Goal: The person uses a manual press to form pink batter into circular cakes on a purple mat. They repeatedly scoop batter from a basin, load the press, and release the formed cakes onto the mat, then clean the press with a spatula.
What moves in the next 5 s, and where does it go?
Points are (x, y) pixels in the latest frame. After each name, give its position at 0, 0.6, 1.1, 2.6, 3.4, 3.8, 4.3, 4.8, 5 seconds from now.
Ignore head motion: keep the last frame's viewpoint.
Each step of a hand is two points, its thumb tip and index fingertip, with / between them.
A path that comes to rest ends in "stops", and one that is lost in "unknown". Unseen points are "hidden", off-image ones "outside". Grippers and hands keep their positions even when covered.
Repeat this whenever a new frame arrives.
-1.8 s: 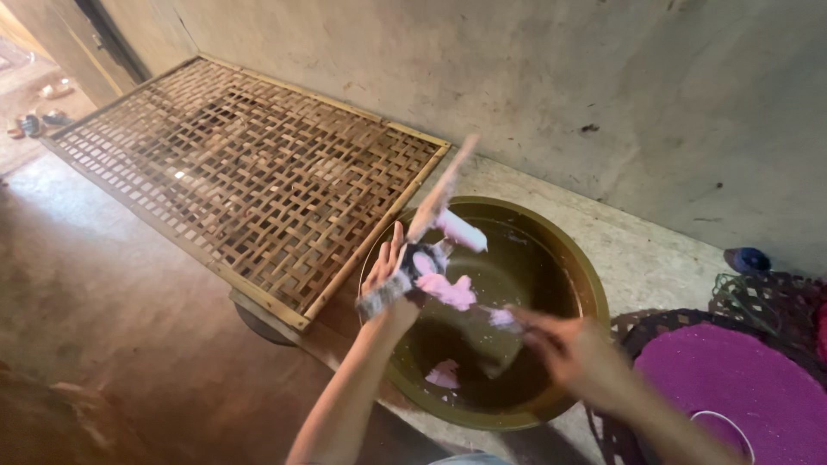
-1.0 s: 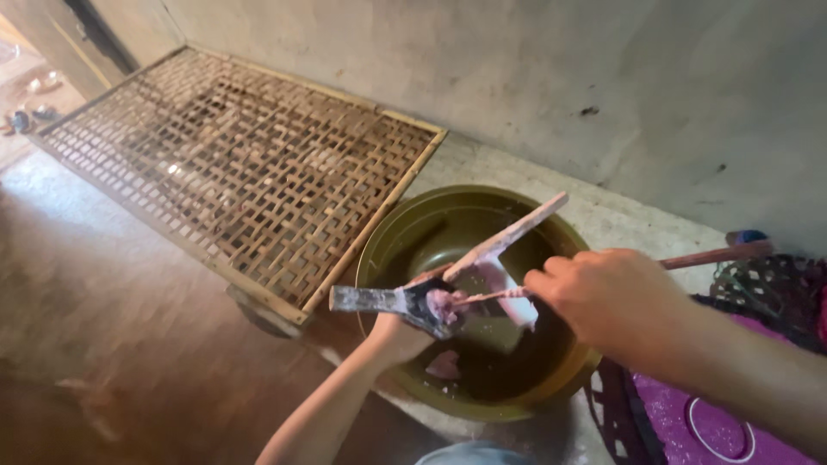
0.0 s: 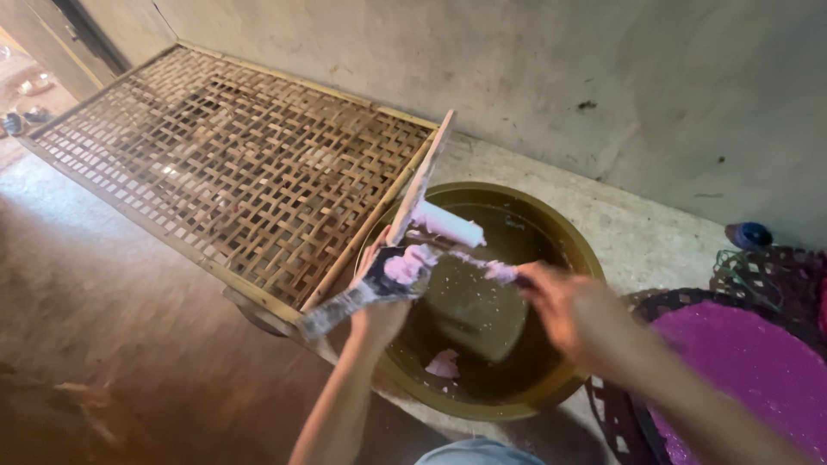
wooden press base with brass barrel: (394, 273) (417, 256) (413, 296) outside outside (802, 396) (808, 400) outside outside
wooden press handle with white plunger: (416, 207) (425, 188) (450, 221) outside outside outside outside outside outside
long wooden spatula: (507, 273) (478, 298) (486, 350) (499, 314) stops
thin white ring mold: (734, 431) (734, 431) (734, 431) (734, 431) (734, 431) (734, 431) (734, 431) (734, 431) (750, 431)
left hand: (407, 258)/(400, 231) (419, 260)/(408, 221) (450, 311)/(447, 282) (805, 331)/outside (733, 309)/(741, 313) (725, 286)/(738, 293) (738, 290)/(753, 298) (751, 288)/(779, 289) (789, 458)/(806, 377)
right hand: (530, 303)/(516, 277) (489, 314)/(476, 283) (495, 352)/(481, 302) outside outside outside outside outside outside

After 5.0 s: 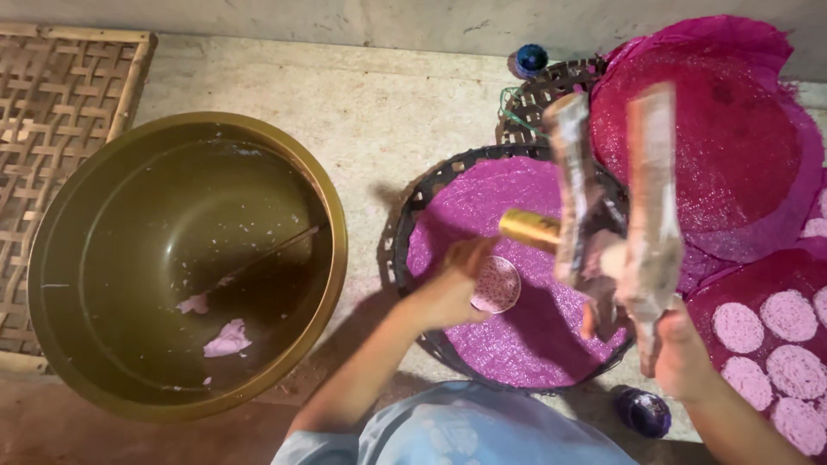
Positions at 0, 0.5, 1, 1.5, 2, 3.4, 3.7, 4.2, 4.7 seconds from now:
wooden press base with brass barrel: (579, 232) (609, 235) (474, 244) (471, 239) (450, 243) (470, 218) (637, 233) (786, 350) (781, 361)
wooden press handle with white plunger: (649, 252) (674, 250) (498, 214) (491, 216) (469, 221) (501, 217) (679, 246) outside (821, 387)
thin white ring mold: (492, 284) (468, 239) (458, 247) (458, 247) (458, 247) (458, 247) (458, 247) (458, 247) (499, 279)
black woven tray with purple mat: (517, 267) (517, 267) (517, 267) (517, 267) (517, 267) (517, 267) (513, 273) (540, 272) (540, 256)
left hand: (487, 315)/(495, 233) (469, 271)/(462, 191) (381, 150)/(405, 165) (391, 162)/(403, 177) (372, 160)/(385, 175) (394, 192)/(398, 182) (396, 243)/(389, 226) (438, 300)/(431, 278) (497, 311)/(503, 281)
right hand: (673, 314)/(618, 289) (705, 308)/(612, 281) (534, 229)/(542, 276) (518, 227)/(541, 259) (497, 230)/(503, 260) (534, 237)/(518, 260) (701, 315)/(622, 288) outside/(745, 369) (821, 446)/(730, 383)

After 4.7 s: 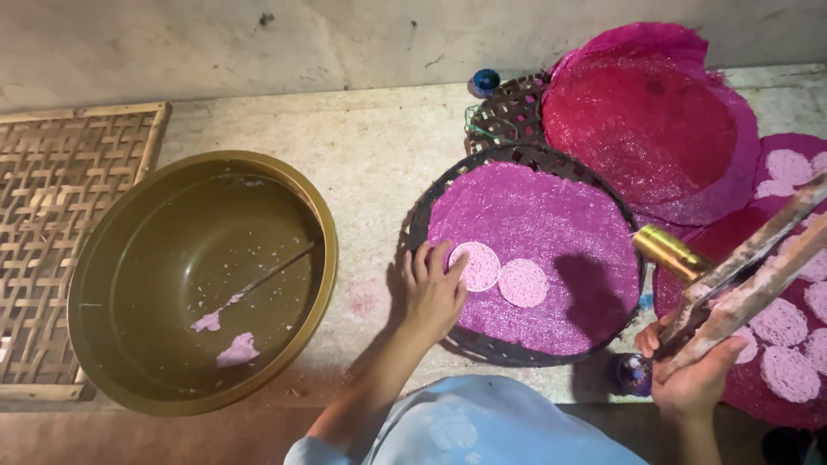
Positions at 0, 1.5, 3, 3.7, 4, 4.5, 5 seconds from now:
wooden press base with brass barrel: (711, 284) (459, 396) (43, 364) (56, 408) (42, 391) (59, 350) (51, 354)
wooden press handle with white plunger: (747, 300) (510, 412) (65, 275) (53, 315) (29, 301) (74, 278) (94, 280)
long wooden spatula: (256, 285) (256, 285) (256, 285) (262, 332) (252, 328) (197, 274) (177, 290)
thin white ring mold: (474, 266) (469, 204) stops
left hand: (464, 284)/(466, 256) (492, 363)/(513, 352) (55, 396)/(76, 361) (97, 360)/(59, 337) (69, 366)/(45, 346) (76, 351)/(42, 310) (88, 353)/(69, 313)
right hand: (752, 349)/(678, 316) (557, 443)/(570, 365) (60, 255)/(9, 227) (249, 341)/(234, 335) (218, 338)/(212, 336) (119, 301)/(144, 311) (53, 355)/(49, 341)

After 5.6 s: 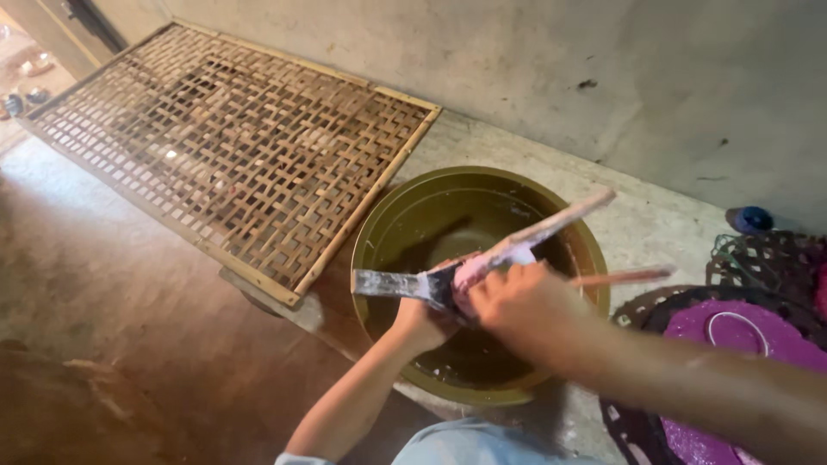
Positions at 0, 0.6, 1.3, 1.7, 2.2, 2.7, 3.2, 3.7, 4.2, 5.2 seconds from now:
wooden press base with brass barrel: (446, 287) (446, 299) (432, 281) (440, 283) (410, 254) (430, 246) (358, 228) (577, 399) outside outside
wooden press handle with white plunger: (517, 245) (506, 253) (476, 229) (503, 224) (439, 176) (421, 160) (378, 162) (774, 418) outside outside
long wooden spatula: (569, 283) (573, 306) (610, 296) (598, 284) (501, 253) (498, 268) (478, 329) (505, 299) stops
black woven tray with purple mat: (730, 381) (730, 381) (730, 381) (730, 381) (730, 381) (730, 381) (730, 381) (730, 381) (730, 381) outside
left hand: (482, 307)/(479, 271) (464, 305)/(468, 267) (420, 267)/(438, 242) (459, 274)/(457, 242) (416, 237)/(400, 204) (439, 255)/(433, 229) (388, 242)/(375, 216) (596, 450)/(618, 406) outside (719, 386)/(705, 349)
right hand: (501, 303)/(499, 291) (511, 316)/(508, 304) (544, 301)/(533, 287) (518, 298)/(512, 287) (531, 280)/(506, 252) (500, 283)/(494, 260) (492, 342)/(480, 309) outside/(727, 306) outside outside

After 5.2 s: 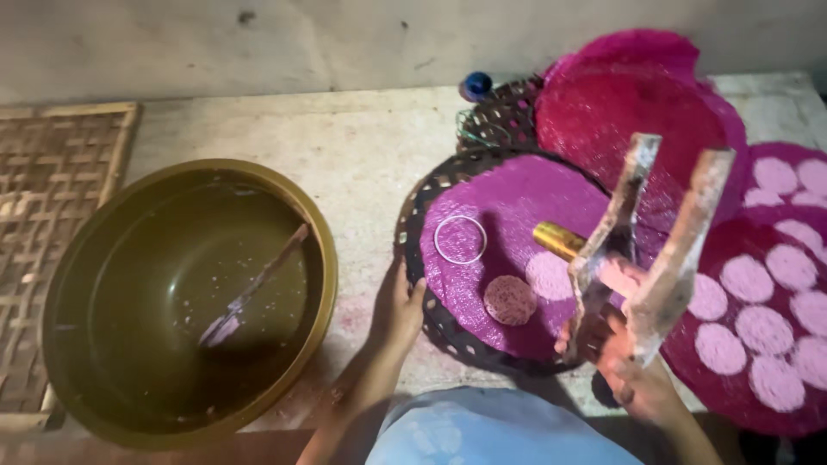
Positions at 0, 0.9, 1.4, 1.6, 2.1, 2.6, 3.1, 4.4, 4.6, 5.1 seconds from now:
wooden press base with brass barrel: (592, 258) (504, 285) (463, 259) (441, 259) (460, 249) (463, 258) (457, 244) (503, 239) (485, 218) (478, 216)
wooden press handle with white plunger: (662, 287) (559, 278) (494, 237) (466, 240) (483, 232) (485, 239) (480, 226) (529, 214) (502, 191) (492, 194)
left hand: (424, 280)/(407, 252) (448, 236)/(466, 209) (382, 191)/(395, 192) (359, 199)/(371, 202) (388, 181)/(397, 190) (387, 187)/(398, 193) (382, 172)/(397, 180) (447, 152)/(472, 142) (412, 141)/(427, 152) (411, 157)/(420, 171)
right hand: (612, 367)/(586, 308) (606, 335)/(542, 340) (538, 251)/(549, 298) (495, 256)/(519, 298) (509, 245)/(522, 266) (506, 251)/(529, 291) (511, 245)/(522, 268) (574, 232)/(564, 274) (536, 197)/(547, 244) (516, 197)/(535, 226)

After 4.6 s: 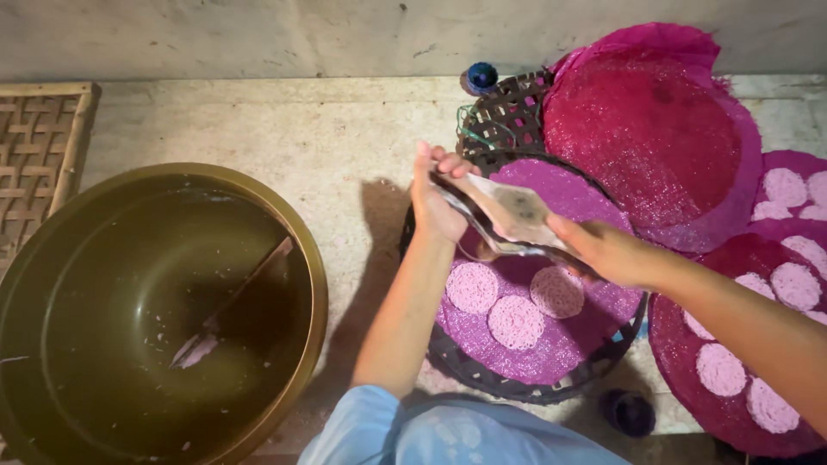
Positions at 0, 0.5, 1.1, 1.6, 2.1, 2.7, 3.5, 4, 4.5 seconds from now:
wooden press base with brass barrel: (498, 238) (490, 234) (482, 236) (491, 217) (516, 194) (642, 247) (689, 280) (703, 287) (507, 451)
wooden press handle with white plunger: (519, 209) (507, 211) (500, 214) (507, 197) (540, 184) (674, 249) (723, 290) (739, 293) outside
thin white ring mold: (478, 239) (478, 239) (478, 239) (478, 239) (478, 239) (483, 234) (480, 230) (531, 214) (527, 228)
left hand: (421, 146)/(437, 160) (416, 161)/(427, 178) (416, 155)/(422, 172) (428, 143)/(434, 160) (458, 204)/(465, 210) (472, 270)/(484, 239) (504, 260)/(481, 198) (554, 252)/(543, 182) outside/(581, 441)
right hand: (556, 219)/(563, 267) (535, 219)/(552, 248) (531, 219)/(541, 245) (542, 209)/(550, 230) (574, 204)/(573, 241) (686, 300)/(625, 303) (728, 339)/(662, 325) (738, 355)/(671, 328) outside/(626, 459)

